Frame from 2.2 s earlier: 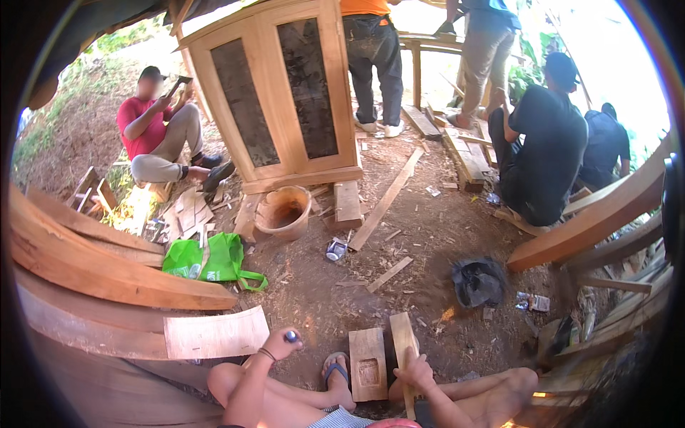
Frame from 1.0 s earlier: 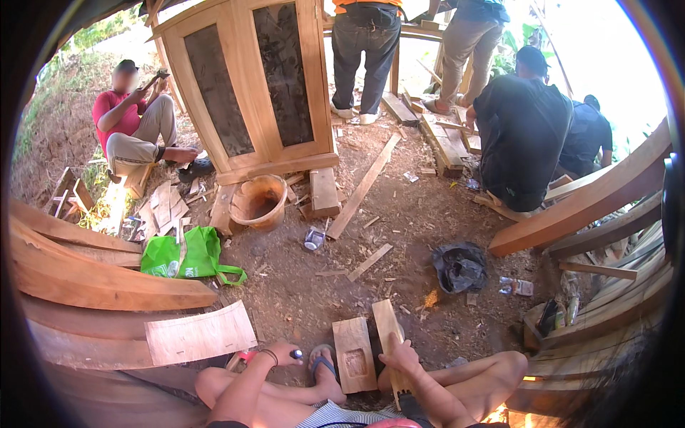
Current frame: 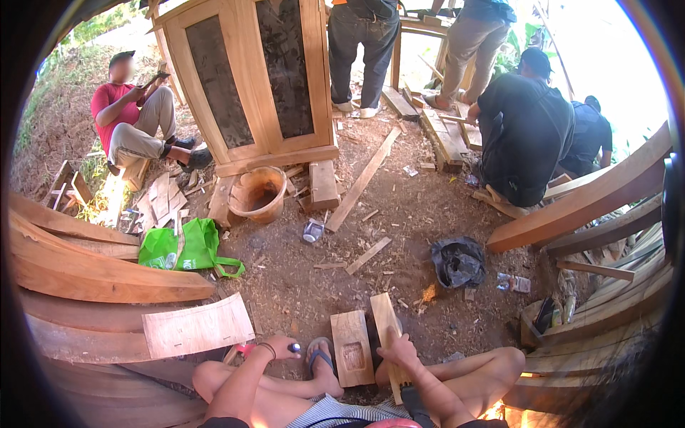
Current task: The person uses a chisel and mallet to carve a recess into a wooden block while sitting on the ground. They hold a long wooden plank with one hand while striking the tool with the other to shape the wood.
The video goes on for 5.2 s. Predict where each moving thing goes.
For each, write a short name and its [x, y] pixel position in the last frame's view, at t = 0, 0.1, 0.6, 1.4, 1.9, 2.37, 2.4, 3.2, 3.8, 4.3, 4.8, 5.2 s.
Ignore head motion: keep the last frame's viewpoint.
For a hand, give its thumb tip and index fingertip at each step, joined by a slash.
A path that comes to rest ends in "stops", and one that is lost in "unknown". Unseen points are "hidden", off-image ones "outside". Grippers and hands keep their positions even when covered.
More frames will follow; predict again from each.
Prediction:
blue-handled chisel: [294, 348] [294, 348] [295, 349] [296, 349] [303, 343] [301, 344] [301, 344] [298, 350] [312, 344] [319, 340] [323, 342] [334, 346]
long wooden plank used as a mallet: [392, 346] [392, 346] [392, 346] [393, 346] [394, 346] [395, 345] [395, 346] [379, 345] [380, 363] [380, 361] [377, 357] [384, 353]
right hand: [378, 351]/[392, 328] [378, 351]/[392, 328] [378, 352]/[393, 328] [379, 352]/[393, 327] [380, 352]/[393, 328] [381, 351]/[394, 327] [381, 351]/[394, 327] [373, 347]/[381, 330] [370, 354]/[376, 335] [372, 353]/[379, 332] [371, 353]/[380, 332] [380, 354]/[385, 334]

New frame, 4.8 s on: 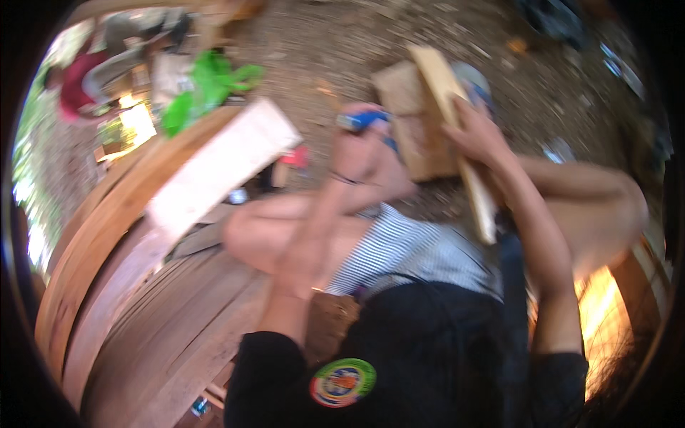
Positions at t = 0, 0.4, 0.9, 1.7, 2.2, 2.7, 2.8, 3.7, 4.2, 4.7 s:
blue-handled chisel: [369, 119] [388, 121] [388, 117] [386, 115] [387, 115] [395, 102] [392, 101] stops
long wooden plank used as a mallet: [458, 134] [468, 128] [471, 129] [471, 128] [470, 131] [471, 121] [469, 120] [468, 120] [470, 118] hidden
left hand: [383, 125]/[376, 110] [400, 126]/[392, 109] [402, 123]/[392, 109] [397, 121]/[390, 108] [401, 119]/[395, 107] [410, 108]/[400, 99] [407, 106]/[398, 99] stops
right hand: [449, 127]/[458, 95] [462, 130]/[465, 97] [462, 139]/[470, 97] [463, 138]/[469, 97] [458, 140]/[469, 104] [458, 132]/[468, 97] stops

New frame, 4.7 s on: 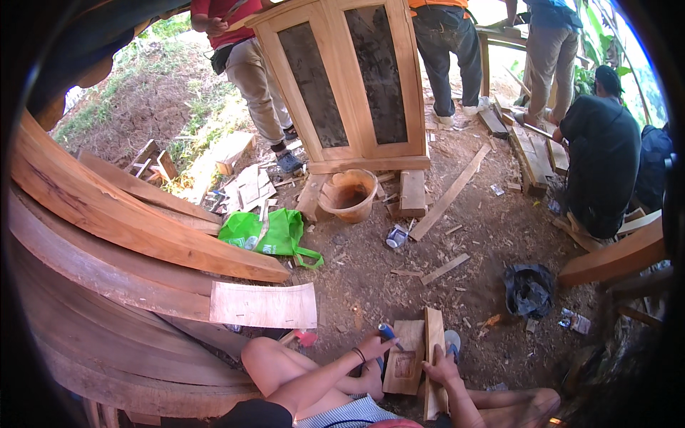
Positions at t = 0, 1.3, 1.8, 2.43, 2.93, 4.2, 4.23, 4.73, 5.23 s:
blue-handled chisel: [390, 335] [384, 335] [387, 334] [388, 335] [391, 338] [393, 337] [393, 337] [396, 337] [407, 328]
long wooden plank used as a mallet: hidden [444, 366] [444, 368] [444, 368] [428, 343] [437, 353] [437, 354] [432, 358] [422, 345]
left hand: [398, 340]/[393, 336] [388, 341]/[385, 330] [390, 341]/[388, 330] [393, 343]/[390, 333] [394, 346]/[394, 337] [395, 347]/[395, 337] [396, 347]/[395, 336] [399, 346]/[398, 333] [404, 338]/[409, 318]

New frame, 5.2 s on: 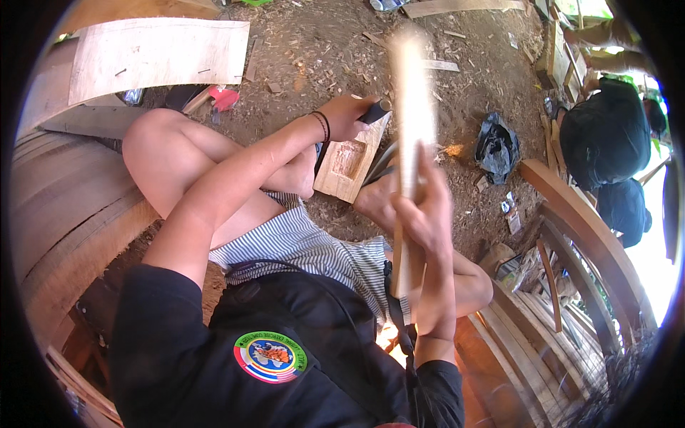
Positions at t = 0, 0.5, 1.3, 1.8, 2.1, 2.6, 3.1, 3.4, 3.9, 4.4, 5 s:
blue-handled chisel: [372, 113] [372, 114] [367, 99] [367, 102] [368, 102] [367, 102] [369, 106] [370, 107] [369, 109] stops
long wooden plank used as a mallet: [413, 155] [509, 155] [439, 152] [433, 154] [431, 152] [431, 153] [422, 155] stops
left hand: [364, 126]/[379, 102] [374, 130]/[377, 107] [376, 116]/[368, 97] [373, 118]/[370, 95] [373, 118]/[371, 95] [374, 118]/[370, 95] [374, 122]/[372, 100] stops
right hand: [407, 200]/[445, 148] [456, 219]/[513, 157] [414, 205]/[450, 154] [409, 205]/[443, 153] [409, 204]/[442, 152] [410, 204]/[441, 152] [402, 203]/[434, 153] stops

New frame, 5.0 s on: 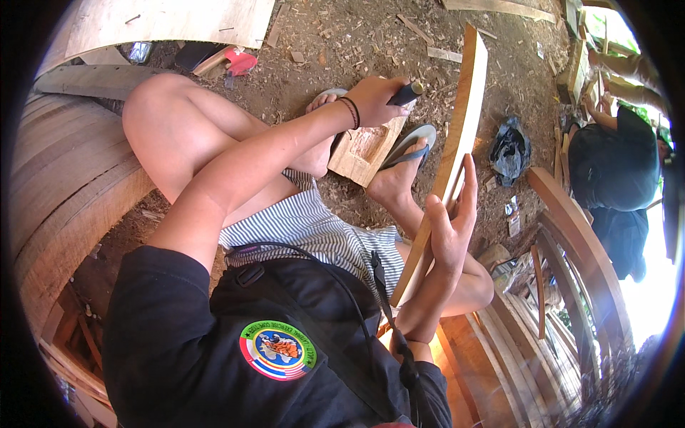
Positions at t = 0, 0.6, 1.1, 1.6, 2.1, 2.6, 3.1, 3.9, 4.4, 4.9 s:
blue-handled chisel: [400, 97] [403, 99] [403, 100] [390, 100] [365, 83] [372, 81] [381, 90] [392, 105] [384, 84] [378, 79]
long wooden plank used as a mallet: [455, 158] [519, 171] [552, 187] [523, 170] [484, 170] [414, 185] [407, 184] [427, 162] [420, 130] [406, 132]
left hand: [406, 113]/[404, 92] [407, 116]/[409, 97] [404, 117]/[410, 96] [395, 115]/[398, 96] [378, 101]/[374, 90] [383, 96]/[379, 84] [391, 104]/[386, 94] [397, 116]/[402, 99] [390, 93]/[393, 76] [384, 95]/[385, 75]
right hand: [431, 198]/[466, 158] [450, 210]/[511, 171] [468, 208]/[528, 176] [480, 212]/[526, 168] [452, 208]/[488, 175] [420, 182]/[416, 167] [413, 181]/[416, 162] [412, 205]/[451, 160] [395, 185]/[424, 147] [381, 174]/[414, 143]

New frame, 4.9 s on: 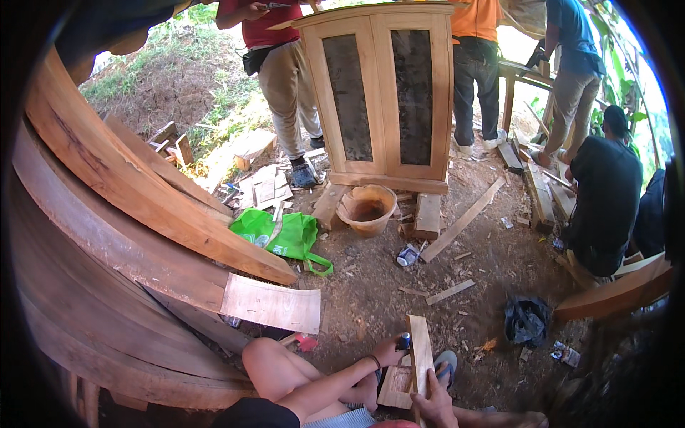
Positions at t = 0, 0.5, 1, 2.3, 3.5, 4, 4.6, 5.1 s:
blue-handled chisel: [402, 343] [404, 343] [405, 350] [404, 349] [401, 349] [399, 350] [390, 358] [398, 366]
long wooden plank used as a mallet: [423, 367] [424, 368] [424, 368] [425, 379] [445, 397] [440, 399] [442, 400] [444, 377]
left hand: [408, 352]/[407, 339] [411, 353]/[406, 344] [412, 357]/[411, 349] [413, 355]/[408, 349] [406, 357]/[402, 351] [400, 358]/[399, 350] [399, 365]/[390, 358] [406, 370]/[398, 363]
right hand: [412, 397]/[434, 372] [419, 394]/[435, 372] [420, 392]/[434, 373] [414, 404]/[434, 379] [437, 402]/[458, 381] [430, 405]/[451, 383] [433, 405]/[453, 384] [431, 409]/[459, 374]

